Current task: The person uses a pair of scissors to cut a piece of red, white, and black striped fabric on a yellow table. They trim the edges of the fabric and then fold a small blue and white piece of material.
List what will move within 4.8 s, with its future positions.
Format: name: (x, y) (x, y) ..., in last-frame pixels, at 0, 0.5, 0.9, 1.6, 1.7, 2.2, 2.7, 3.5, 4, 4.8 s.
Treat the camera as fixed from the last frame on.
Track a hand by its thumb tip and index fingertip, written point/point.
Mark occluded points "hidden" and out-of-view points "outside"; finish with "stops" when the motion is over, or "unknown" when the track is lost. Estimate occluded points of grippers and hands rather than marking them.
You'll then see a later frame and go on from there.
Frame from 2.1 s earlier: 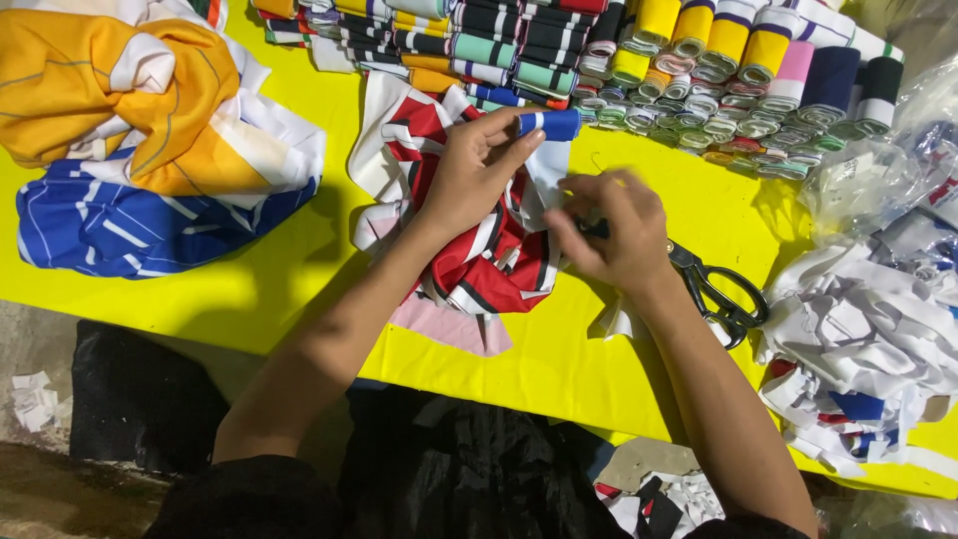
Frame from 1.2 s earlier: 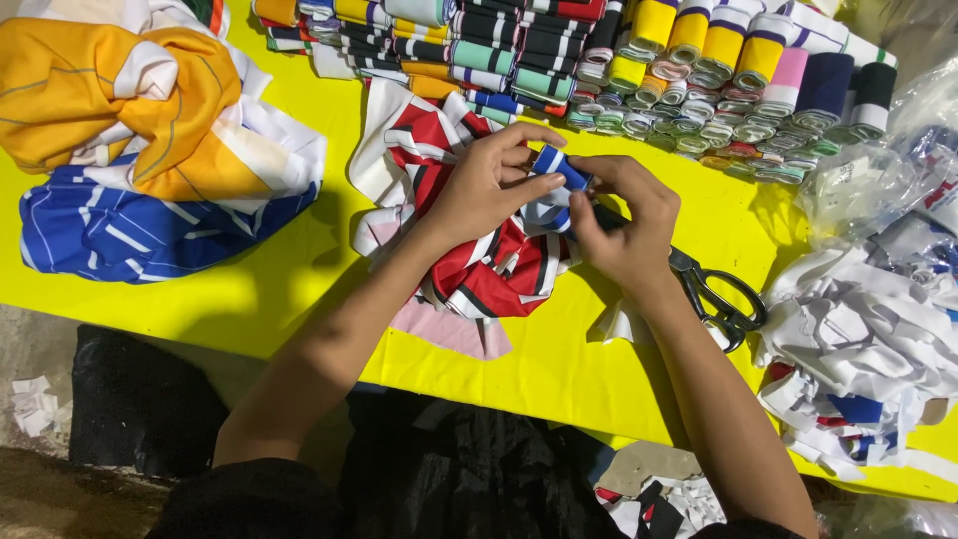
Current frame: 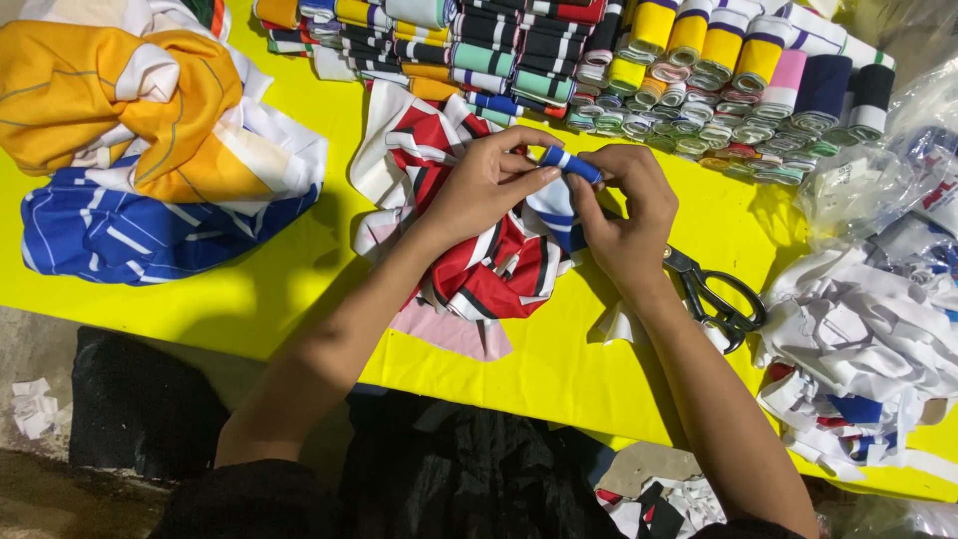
blue and white fabric roll: (572, 165) (564, 164) (560, 167) (563, 163) (565, 163) (558, 161) (552, 160) (554, 167) (553, 160) (563, 158)
left hand: (556, 174)/(563, 143) (559, 177)/(564, 129) (558, 175)/(559, 138) (527, 185)/(552, 139) (525, 186)/(552, 147) (552, 173)/(562, 145) (550, 175)/(560, 140) (553, 177)/(560, 145) (553, 169)/(557, 129) (547, 167)/(547, 115)
right hand: (573, 175)/(582, 155) (567, 182)/(575, 155) (570, 183)/(574, 158) (573, 178)/(575, 155) (575, 177)/(578, 154) (574, 173)/(577, 141) (563, 182)/(579, 128) (560, 180)/(569, 155) (563, 177)/(571, 160) (564, 173)/(574, 140)

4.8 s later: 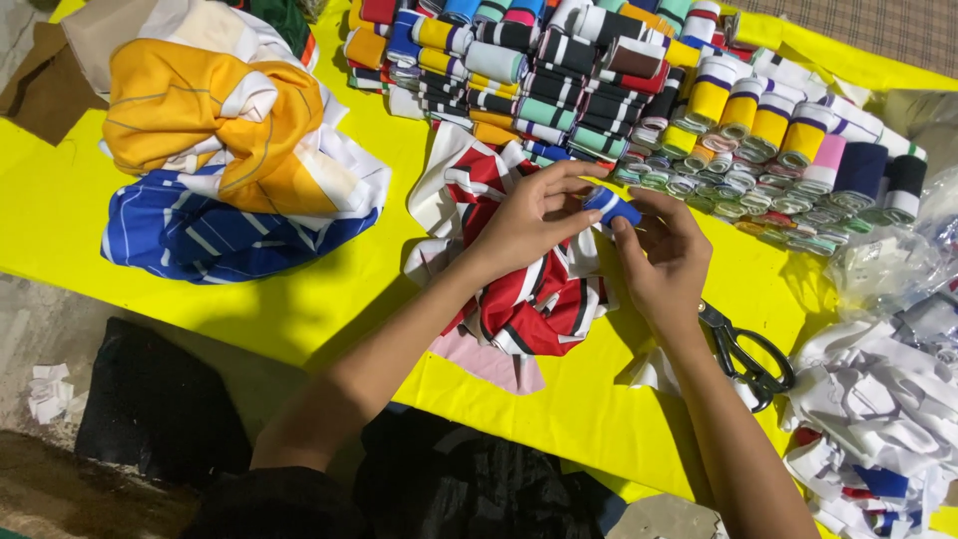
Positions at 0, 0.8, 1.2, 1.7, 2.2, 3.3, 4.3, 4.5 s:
blue and white fabric roll: (612, 207) (361, 51) (347, 33) (369, 34) stops
red, white and black striped fabric: (522, 266) (522, 266) (522, 266) (522, 266) (522, 266) (528, 251) (526, 248) (505, 233)
left hand: (602, 214)/(605, 167) (336, 57)/(337, 50) (333, 44)/(322, 35) (349, 50)/(343, 36) (416, 138)/(393, 108) (549, 289)/(526, 270) (450, 211)/(446, 192) (409, 176)/(409, 160)
right hand: (616, 221)/(628, 192) (371, 54)/(360, 37) (348, 22)/(344, 15) (363, 29)/(369, 13) (415, 120)/(423, 103) (528, 309)/(556, 287) (624, 265)/(621, 201) (611, 256)/(610, 239)

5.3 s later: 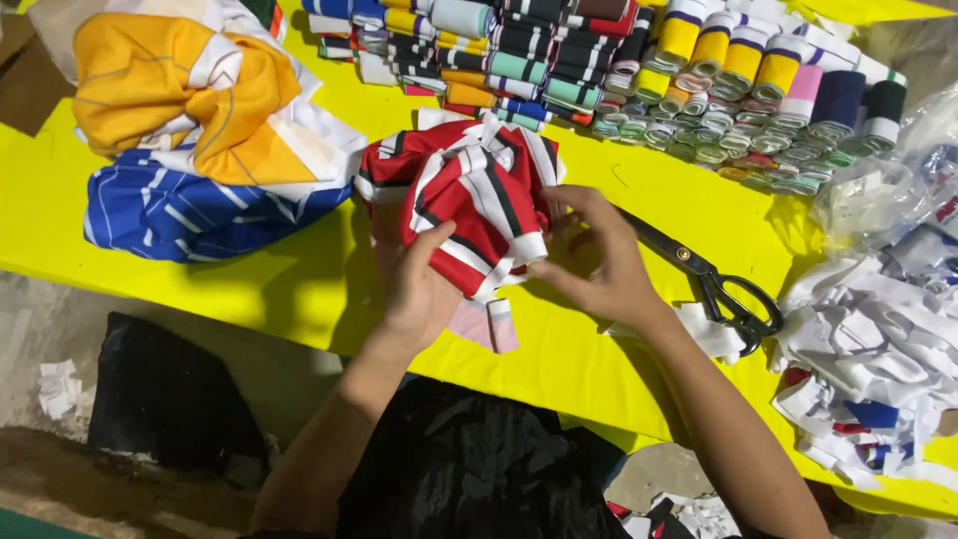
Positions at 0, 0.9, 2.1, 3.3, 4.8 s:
red, white and black striped fabric: (467, 198) (491, 200) (506, 168) (510, 176) (514, 183)
left hand: (455, 220)/(451, 189) (501, 241)/(487, 198) (514, 208)/(482, 124) (441, 188)/(478, 192) (480, 240)/(500, 284)
right hand: (528, 261)/(542, 201) (531, 264)/(533, 244) (552, 234)/(545, 233) (605, 191)/(620, 195) (556, 205)/(577, 152)

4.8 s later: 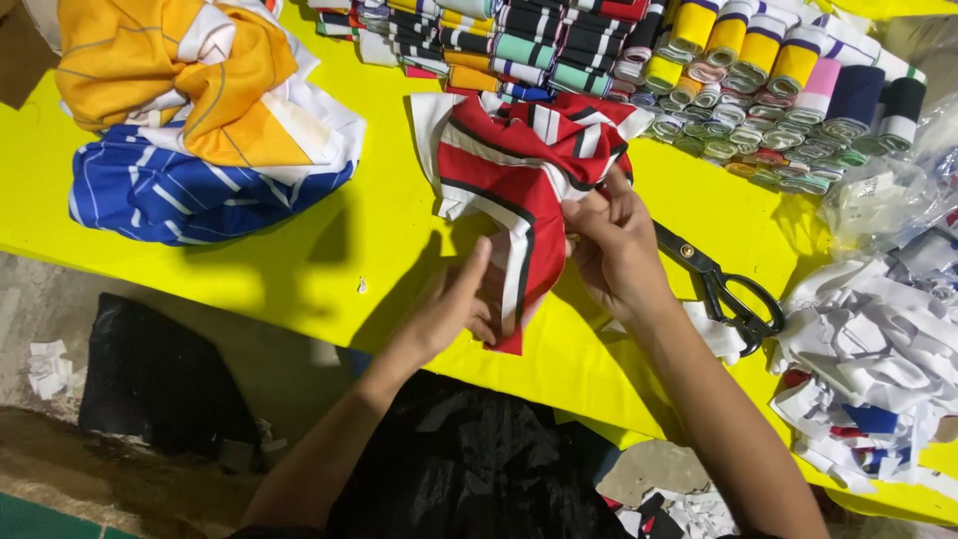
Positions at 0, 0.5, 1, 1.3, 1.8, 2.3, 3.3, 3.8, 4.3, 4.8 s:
red, white and black striped fabric: (516, 180) (484, 178) (499, 173) stops
black tailor's scissors: (707, 268) (707, 268) (707, 268) (707, 268) (707, 268) (707, 268) (558, 190) (551, 195) (558, 183) (611, 178)
white fabric scrap: (709, 331) (709, 331) (709, 331) (709, 331) (709, 331) (709, 331) (581, 303) (562, 291) (562, 284) (574, 298)
left hand: (481, 238)/(500, 282) (360, 136)/(347, 129) (481, 210)/(445, 182) (493, 246)/(504, 244) (469, 211)/(455, 220) (497, 208)/(500, 185) (532, 193)/(534, 174) (483, 158)/(484, 155) (480, 148)/(491, 142) (537, 217)/(498, 187)
right hand: (560, 203)/(582, 148) (480, 173)/(506, 165) (530, 191)/(548, 156) (548, 201)/(576, 154) (539, 189)/(543, 174) (557, 202)/(552, 227) (552, 209)/(562, 183) (573, 260)/(597, 217) (580, 251)/(589, 214) (590, 241)/(606, 238)

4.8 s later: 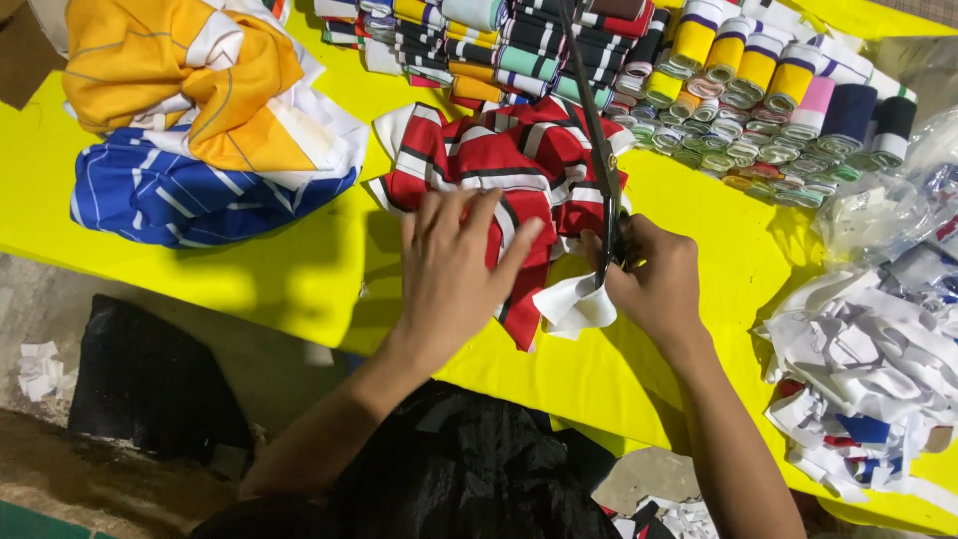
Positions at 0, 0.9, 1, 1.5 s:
black tailor's scissors: (611, 187) (578, 205) (578, 204) (542, 203)
left hand: (540, 226)/(500, 196) (571, 294)/(575, 253) (570, 283)/(573, 251) (590, 219)/(585, 208)
right hand: (590, 249)/(605, 246) (573, 270)/(579, 259) (579, 269)/(579, 258) (567, 278)/(559, 258)

